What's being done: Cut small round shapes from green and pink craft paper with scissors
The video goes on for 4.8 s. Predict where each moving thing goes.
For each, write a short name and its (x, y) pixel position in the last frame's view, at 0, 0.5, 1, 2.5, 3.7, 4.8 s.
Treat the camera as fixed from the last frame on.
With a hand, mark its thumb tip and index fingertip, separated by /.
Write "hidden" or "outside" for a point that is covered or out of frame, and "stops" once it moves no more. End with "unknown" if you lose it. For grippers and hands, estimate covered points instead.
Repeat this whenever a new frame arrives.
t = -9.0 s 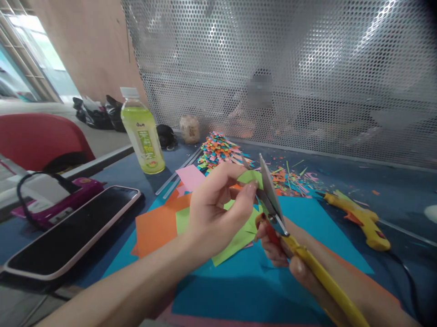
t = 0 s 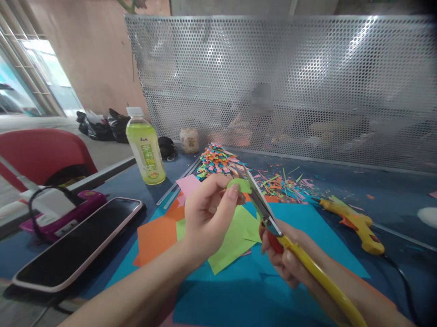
left hand: (236, 189)/(242, 199) (232, 186)/(236, 194) (231, 181)/(234, 192) (244, 195)/(245, 208) (234, 187)/(239, 197) (240, 192)/(243, 207)

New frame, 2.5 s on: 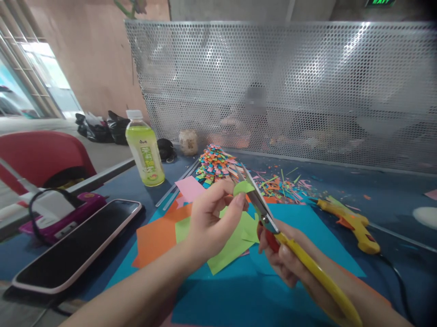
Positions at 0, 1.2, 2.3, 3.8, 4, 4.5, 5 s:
small green paper piece: (243, 188) (236, 186) (235, 185) (237, 180) (237, 181) (237, 186) (238, 188)
left hand: (242, 196)/(242, 209) (231, 188)/(236, 198) (237, 193)/(240, 207) (228, 183)/(232, 196) (233, 185)/(235, 200) (233, 187)/(238, 202) (237, 191)/(244, 201)

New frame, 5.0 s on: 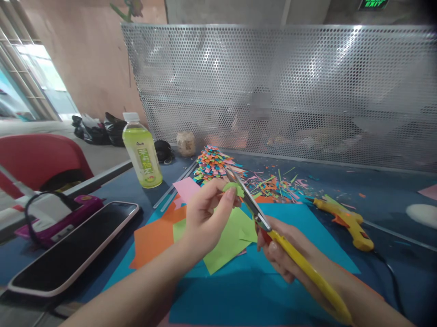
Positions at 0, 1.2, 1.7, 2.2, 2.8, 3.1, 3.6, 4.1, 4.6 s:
left hand: (232, 191)/(239, 201) (229, 187)/(229, 198) (227, 184)/(229, 193) (220, 178)/(223, 186) (224, 181)/(229, 193) (228, 184)/(232, 197) (229, 185)/(232, 198) (230, 184)/(233, 201) (235, 189)/(235, 207)

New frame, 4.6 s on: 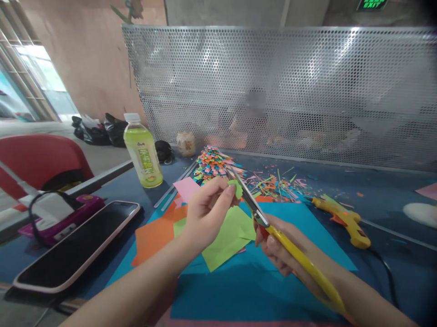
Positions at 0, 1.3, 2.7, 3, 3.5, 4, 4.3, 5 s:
small green paper piece: (235, 189) (234, 186) (231, 181) (232, 183) (230, 183) (231, 183) (234, 184) (238, 190)
left hand: (234, 187)/(235, 205) (229, 186)/(231, 198) (223, 184)/(226, 189) (226, 186)/(228, 192) (223, 181)/(225, 189) (225, 181)/(226, 189) (230, 184)/(231, 193) (237, 191)/(237, 206)

